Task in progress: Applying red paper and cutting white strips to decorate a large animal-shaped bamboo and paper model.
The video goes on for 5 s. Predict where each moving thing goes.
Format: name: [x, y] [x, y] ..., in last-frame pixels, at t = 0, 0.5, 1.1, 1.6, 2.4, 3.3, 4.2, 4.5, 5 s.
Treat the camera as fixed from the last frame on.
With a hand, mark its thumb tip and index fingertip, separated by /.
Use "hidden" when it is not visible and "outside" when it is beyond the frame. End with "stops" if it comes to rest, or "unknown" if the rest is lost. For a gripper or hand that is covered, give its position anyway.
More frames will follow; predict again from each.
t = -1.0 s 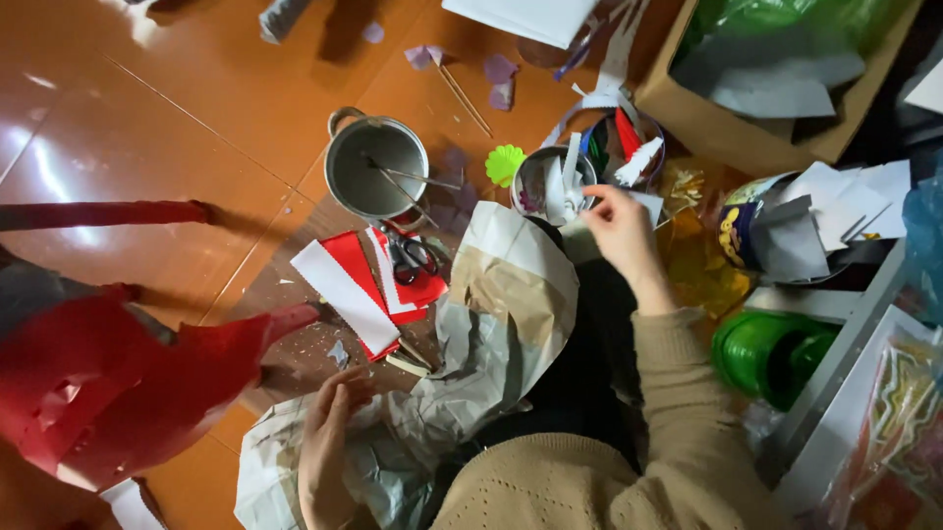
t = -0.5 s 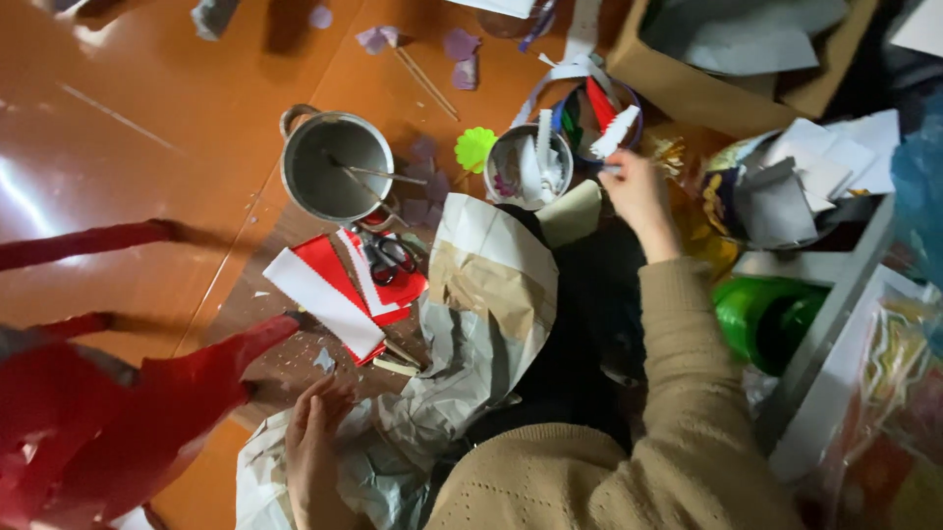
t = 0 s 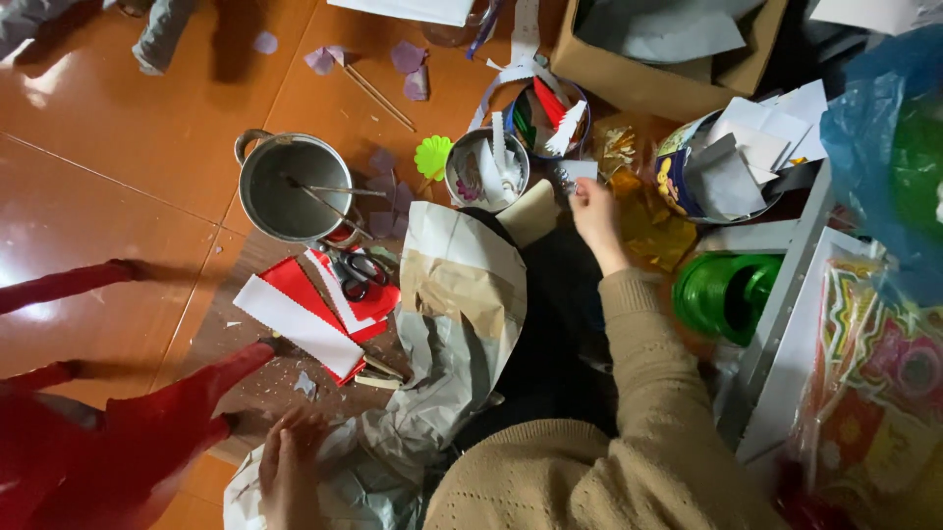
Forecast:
gray paper sheet: [723, 180] [709, 144] [571, 128] outside outside [324, 495] [307, 459] [308, 443] [246, 484]
left hand: [285, 432]/[299, 410] [280, 442]/[293, 420] [297, 439]/[300, 415] [241, 504]/[239, 482] [316, 459]/[310, 444] [308, 494]/[308, 480] [324, 469]/[314, 453] [292, 478]/[296, 464] [264, 469]/[260, 447]
right hand: [572, 193]/[576, 178] [681, 143]/[713, 128] [568, 166]/[572, 153] [222, 459]/[166, 421] [304, 462]/[306, 444] [331, 389]/[342, 390] [334, 366]/[326, 359] [357, 354]/[336, 343] [334, 385]/[320, 372]

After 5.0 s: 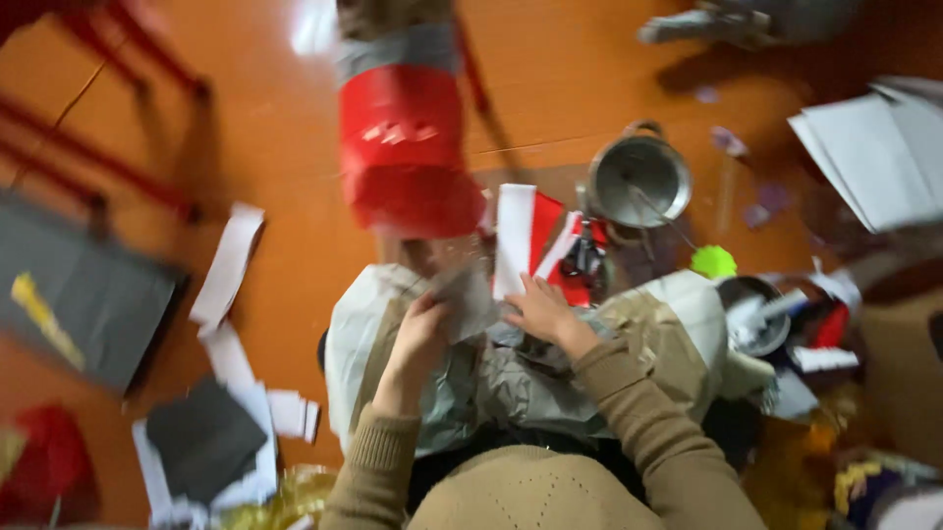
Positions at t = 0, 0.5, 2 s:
gray paper sheet: [466, 299] [486, 314] [472, 312]
thin glue brush: hidden [653, 231] [502, 318]
right hand: [513, 311]/[512, 293] [639, 243]/[643, 220] [549, 360]/[541, 337]

